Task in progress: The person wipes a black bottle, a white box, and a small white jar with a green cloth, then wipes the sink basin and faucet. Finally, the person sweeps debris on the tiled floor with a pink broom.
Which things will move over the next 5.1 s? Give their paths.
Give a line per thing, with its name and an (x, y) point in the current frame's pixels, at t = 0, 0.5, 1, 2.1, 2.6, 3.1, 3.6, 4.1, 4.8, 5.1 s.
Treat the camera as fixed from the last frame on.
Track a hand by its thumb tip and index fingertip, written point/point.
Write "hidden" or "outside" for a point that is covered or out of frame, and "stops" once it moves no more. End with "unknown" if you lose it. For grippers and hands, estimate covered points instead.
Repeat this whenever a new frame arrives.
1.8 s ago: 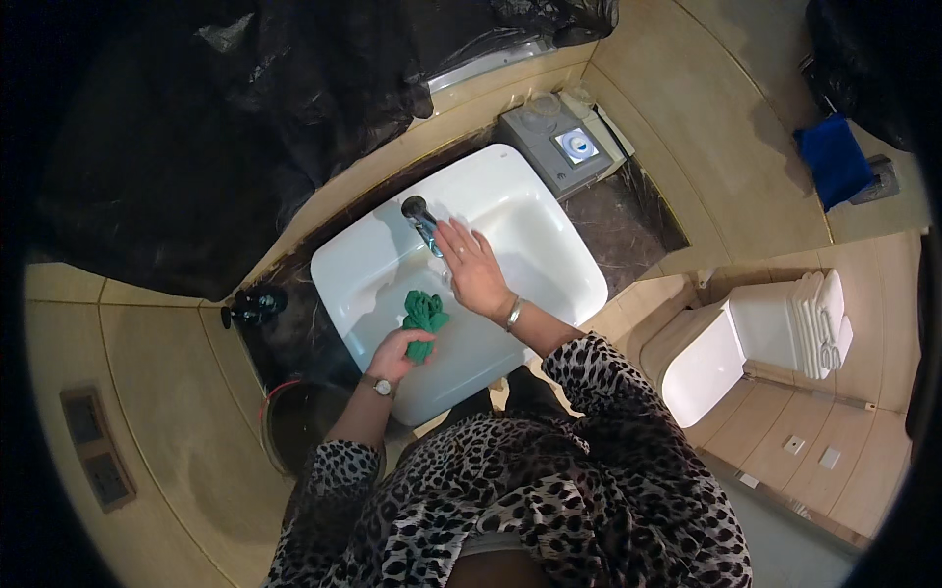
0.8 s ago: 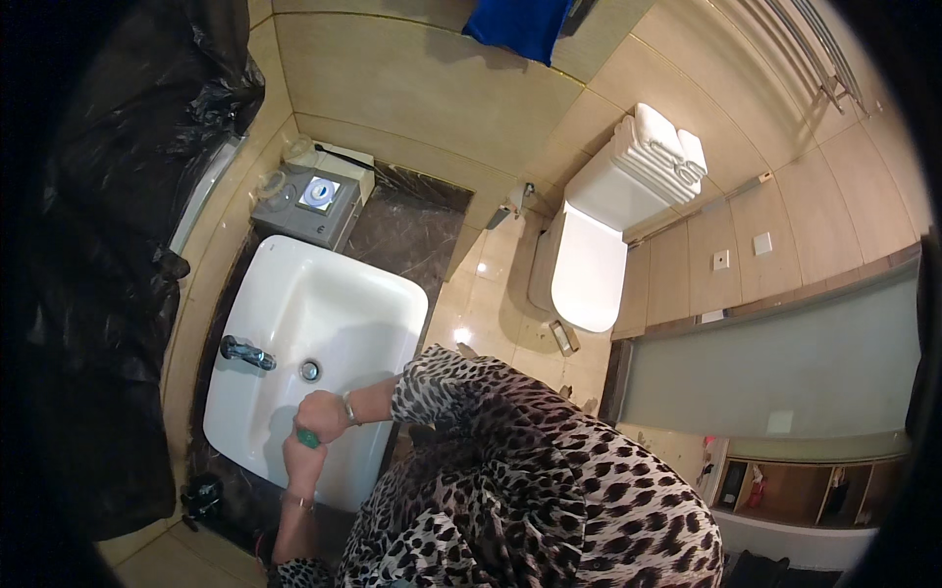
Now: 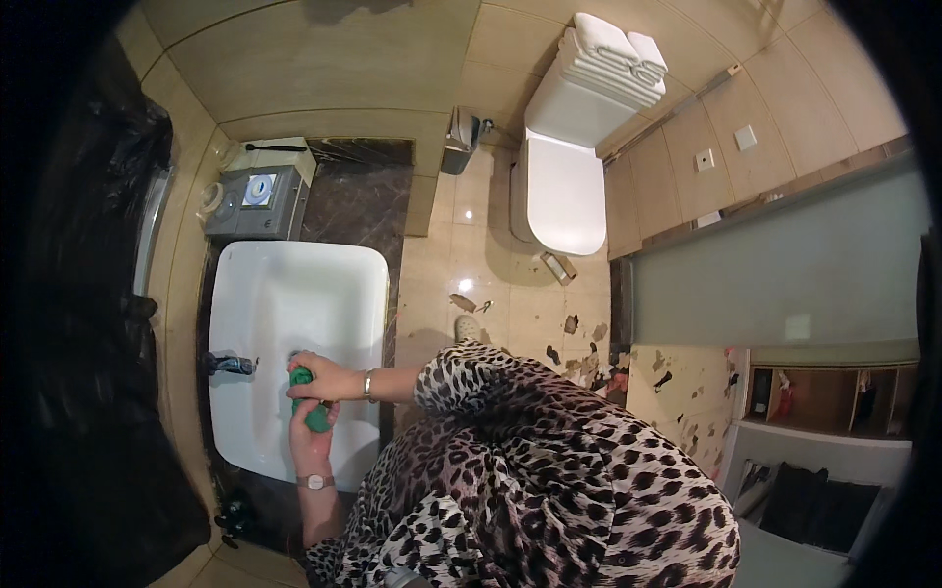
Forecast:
green cloth: (306, 391) (294, 391) (324, 341) (340, 282) (336, 290) (359, 273) (452, 218) (508, 200) (649, 332) (688, 368)
left hand: (314, 400)/(308, 384) (319, 390)/(317, 383) (312, 335)/(318, 333) (352, 291)/(309, 283) (352, 294)/(312, 279) (360, 270)/(350, 263) (432, 224)/(448, 208) (496, 199)/(509, 197) (644, 323)/(656, 323) (682, 378)/(687, 371)
right hand: (291, 396)/(291, 376) (267, 370)/(280, 373) (322, 317)/(323, 316) (372, 282)/(371, 267) (397, 270)/(396, 268) (409, 249)/(406, 232) (495, 245)/(500, 241) (413, 401)/(408, 401) (488, 426)/(486, 425) (587, 448)/(582, 445)

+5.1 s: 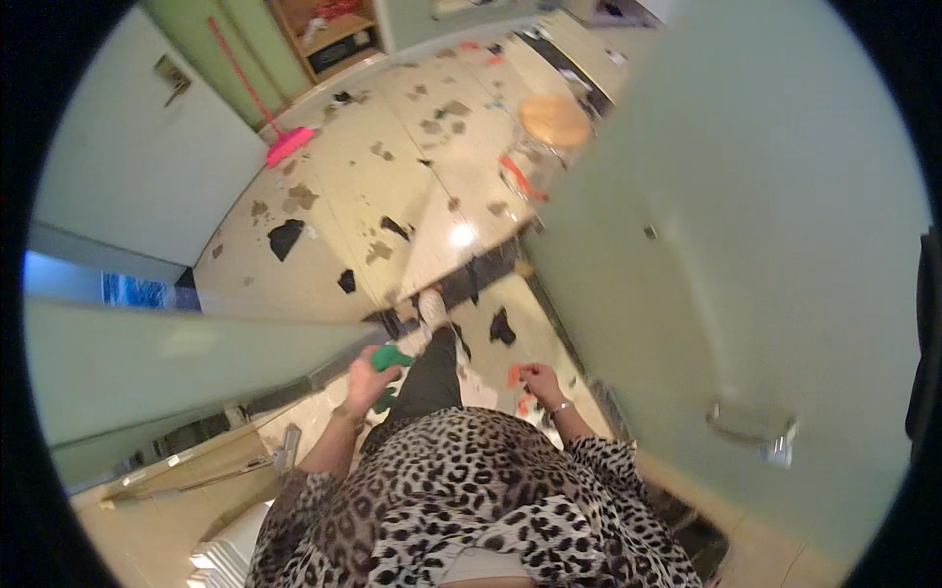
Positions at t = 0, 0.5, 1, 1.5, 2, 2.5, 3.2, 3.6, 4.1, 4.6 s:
green cloth: (389, 360) (389, 185) (315, 258) (320, 166) (354, 123) (391, 70) (447, 92) (498, 108) (527, 211) (558, 354)
pink broom: (256, 97) (256, 97) (256, 97) (256, 97) (256, 97) (272, 103) (382, 199) (395, 283) (366, 356) (345, 388)
left hand: (402, 366)/(390, 351) (391, 193)/(381, 191) (317, 239)/(307, 260) (319, 157)/(318, 178) (347, 116)/(361, 129) (385, 63)/(403, 72) (439, 87)/(455, 95) (488, 104)/(500, 107) (521, 205)/(539, 212) (552, 350)/(565, 356)
right hand: (523, 370)/(522, 371) (545, 252)/(544, 257) (493, 103)/(496, 108) (364, 58)/(365, 59) (258, 73)/(250, 78) (258, 71)/(256, 71) (316, 124)/(315, 133) (340, 204)/(345, 206) (348, 297)/(352, 302) (347, 340)/(343, 354)

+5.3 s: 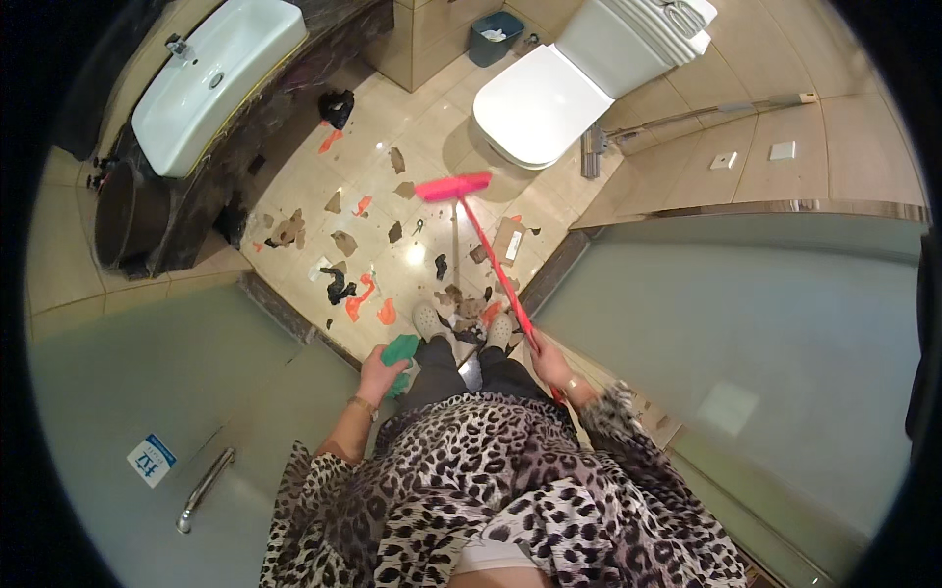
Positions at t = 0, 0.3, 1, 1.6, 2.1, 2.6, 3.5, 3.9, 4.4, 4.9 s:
green cloth: (400, 354) (479, 345) (467, 377) (484, 346) (435, 387) (358, 428) (372, 293) (326, 378) (399, 126) (328, 336)
pink broom: (500, 275) (535, 303) (515, 288) (522, 253) (512, 293) (438, 303) (392, 180) (376, 228) (450, 70) (381, 181)
left hand: (408, 362)/(394, 348) (494, 364)/(488, 326) (469, 370)/(470, 343) (480, 344)/(471, 313) (436, 396)/(436, 352) (370, 434)/(363, 383) (380, 294)/(362, 261) (349, 382)/(329, 356) (406, 137)/(398, 123) (348, 343)/(324, 323)
right hand: (533, 343)/(534, 320) (562, 373)/(560, 355) (470, 324)/(473, 320) (466, 296)/(471, 293) (446, 332)/(444, 325) (380, 361)/(379, 356) (387, 241)/(383, 240) (356, 330)/(356, 329) (424, 136)/(424, 135) (360, 282)/(363, 282)

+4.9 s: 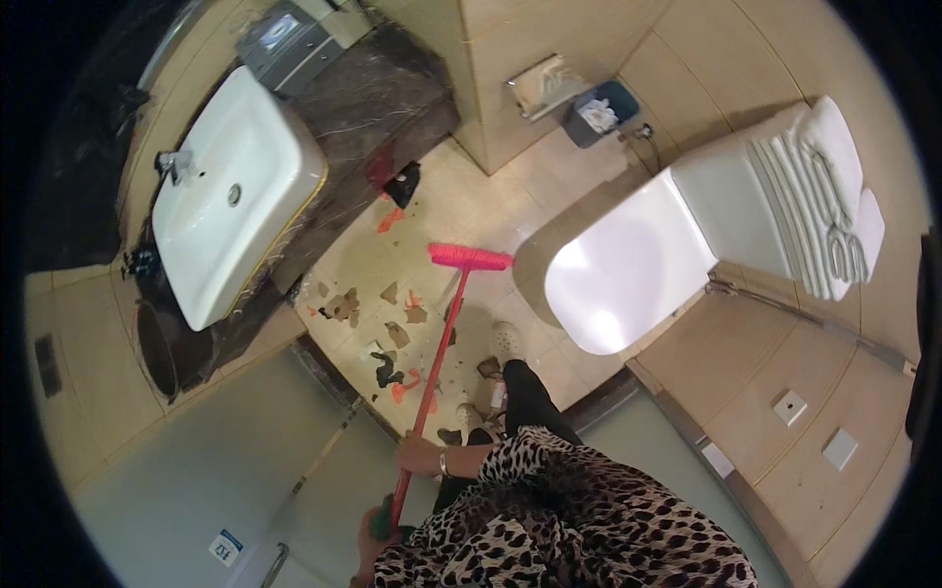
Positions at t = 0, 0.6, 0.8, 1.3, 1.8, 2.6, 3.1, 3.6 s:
green cloth: (384, 519) (422, 435) (419, 545) (413, 383) (410, 467) (431, 512) (434, 498) (432, 441)
pink broom: (436, 375) (405, 300) (414, 403) (409, 272) (395, 314) (440, 340) (440, 370) (473, 339)
left hand: (399, 528)/(381, 507) (425, 437)/(407, 417) (432, 531)/(416, 515) (423, 404)/(402, 380) (424, 462)/(404, 449) (441, 510)/(425, 494) (449, 512)/(434, 502) (442, 478)/(432, 452)
right hand: (410, 462)/(412, 463) (414, 369)/(417, 368) (429, 484)/(433, 483) (417, 340)/(419, 339) (411, 395)/(413, 394) (441, 451)/(443, 450) (450, 462)/(449, 457) (465, 416)/(465, 410)

